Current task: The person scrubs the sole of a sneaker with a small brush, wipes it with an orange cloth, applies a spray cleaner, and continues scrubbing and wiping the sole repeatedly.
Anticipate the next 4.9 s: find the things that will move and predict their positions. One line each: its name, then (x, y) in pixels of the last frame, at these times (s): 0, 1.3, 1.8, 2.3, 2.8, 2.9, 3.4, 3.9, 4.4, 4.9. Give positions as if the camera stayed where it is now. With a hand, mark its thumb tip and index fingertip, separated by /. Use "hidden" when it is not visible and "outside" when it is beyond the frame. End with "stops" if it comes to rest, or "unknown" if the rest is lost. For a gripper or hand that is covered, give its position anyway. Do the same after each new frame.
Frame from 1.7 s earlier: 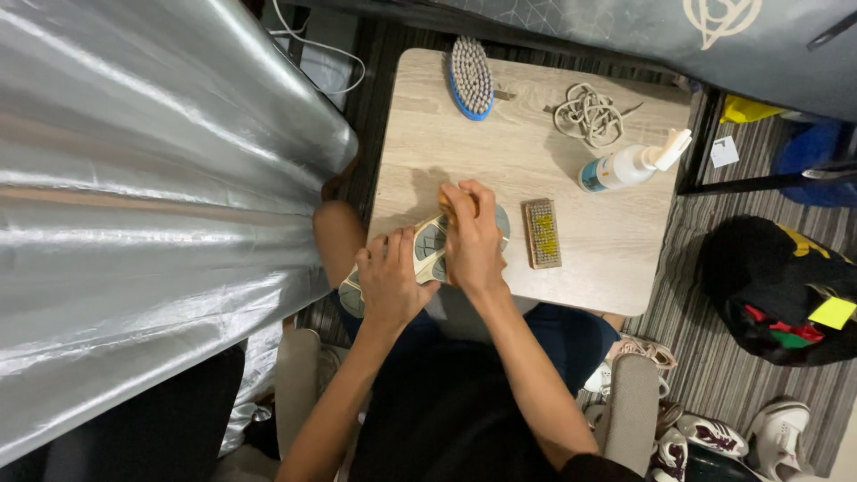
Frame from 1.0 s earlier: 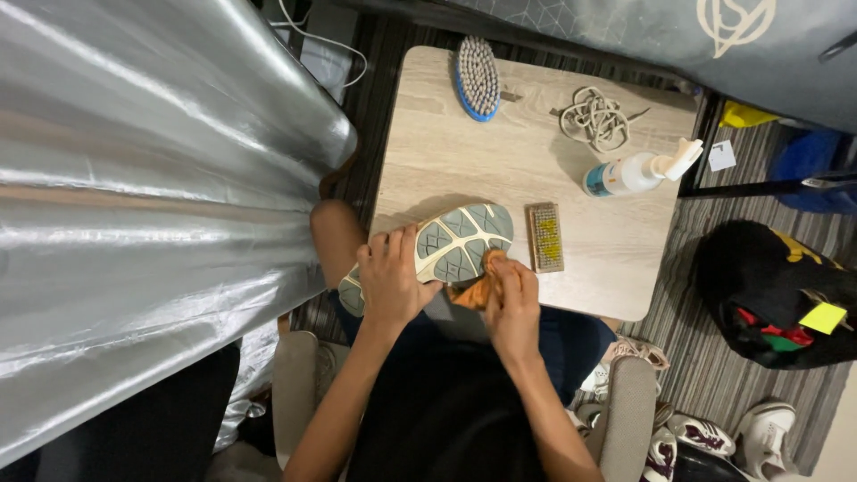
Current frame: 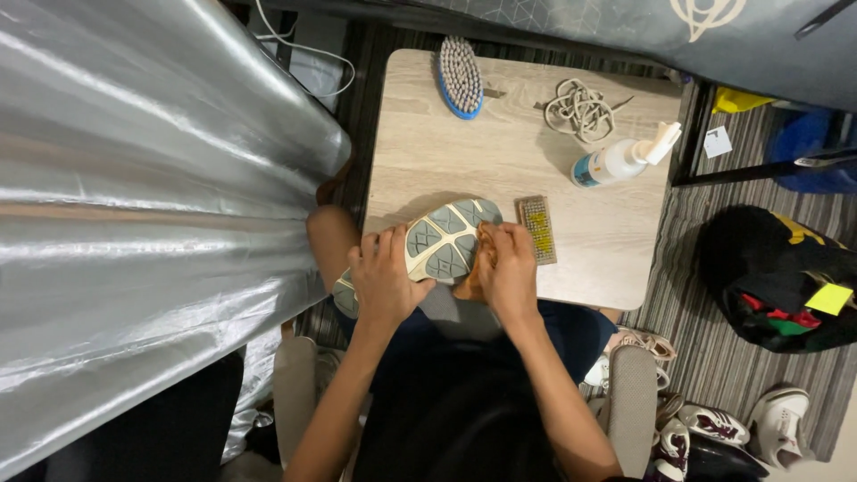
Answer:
orange wiping cloth: (475, 272) (475, 269) (478, 270) (470, 260) (466, 261) (469, 255) (490, 241) (504, 249) stops
right hand: (487, 249)/(486, 230) (491, 238)/(494, 217) (495, 234)/(498, 222) (463, 230)/(453, 206) (456, 219)/(448, 203) (448, 218)/(443, 199) (434, 212)/(446, 197) (454, 210)/(453, 206) (452, 216)/(453, 209) (452, 216)/(452, 213)

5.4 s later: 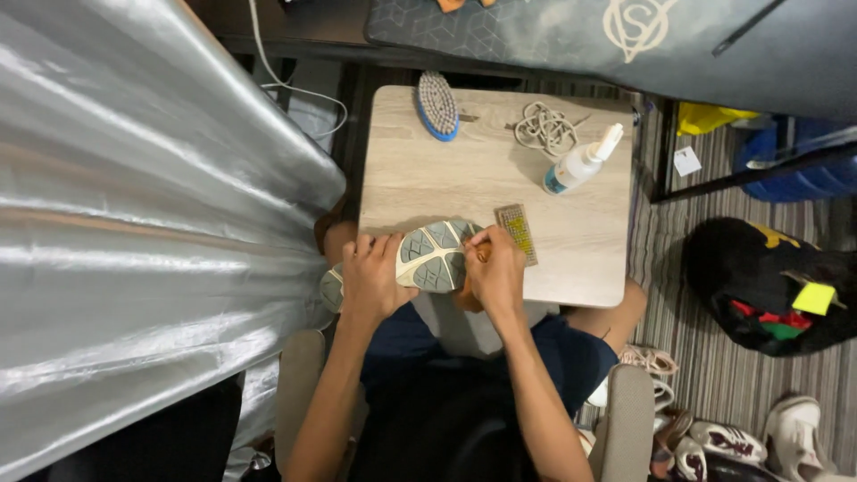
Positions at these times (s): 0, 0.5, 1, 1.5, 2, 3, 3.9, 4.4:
orange wiping cloth: (473, 278) (469, 281) (482, 269) (497, 257) (488, 271) (452, 294) (451, 290) (442, 273)
right hand: (470, 248)/(475, 244) (460, 231)/(462, 228) (469, 258)/(472, 259) (450, 223)/(455, 222) (457, 244)/(460, 242) (453, 265)/(455, 251) (454, 251)/(448, 238) (445, 245)/(442, 231)

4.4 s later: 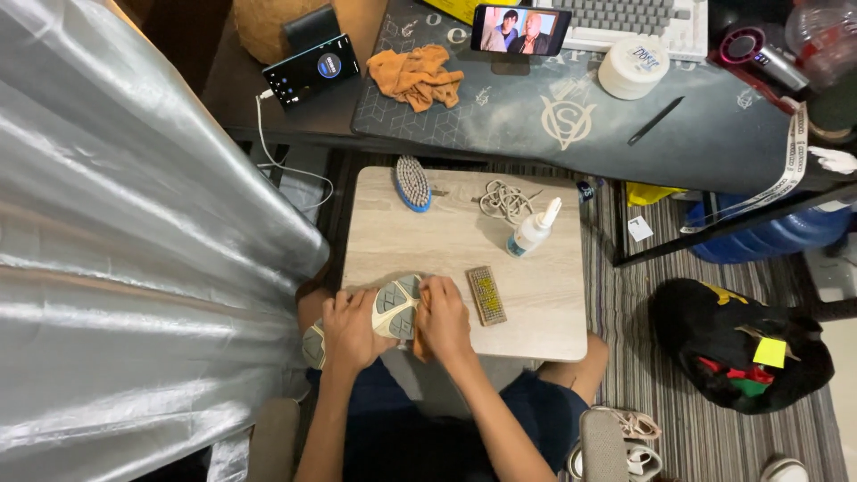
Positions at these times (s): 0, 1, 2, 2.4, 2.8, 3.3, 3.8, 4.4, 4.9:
orange wiping cloth: (423, 331) (424, 346) (445, 343) (444, 323) (443, 332) (449, 330) (440, 338) (445, 334) (461, 362)
right hand: (425, 304)/(422, 291) (437, 326)/(432, 311) (439, 338)/(433, 315) (441, 315)/(439, 297) (446, 317)/(443, 306) (437, 316)/(428, 307) (441, 310)/(435, 302) (437, 326)/(430, 320) (455, 345)/(462, 331)

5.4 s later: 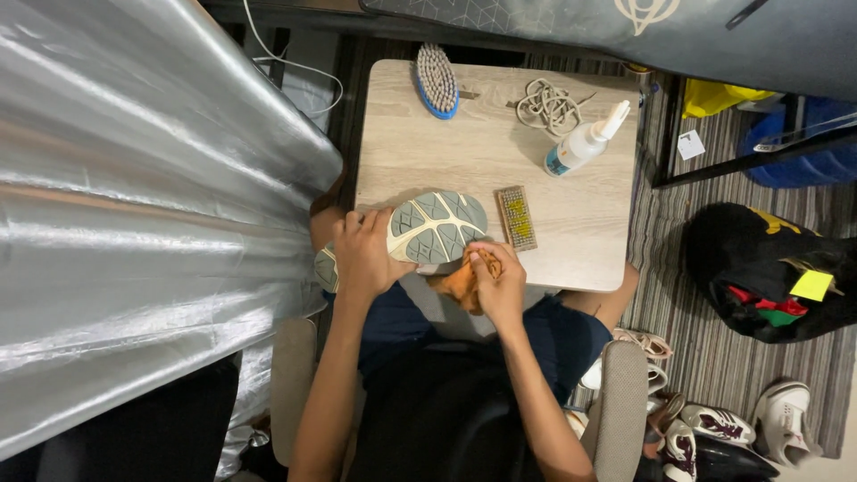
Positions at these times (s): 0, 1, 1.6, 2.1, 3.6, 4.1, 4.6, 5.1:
right hand: (473, 255)/(470, 245) (494, 243)/(496, 238) (478, 241)/(481, 233) (476, 235)/(478, 234) (474, 251)/(466, 244) (468, 240)/(456, 237) (483, 256)/(472, 251) (472, 244)/(473, 241)

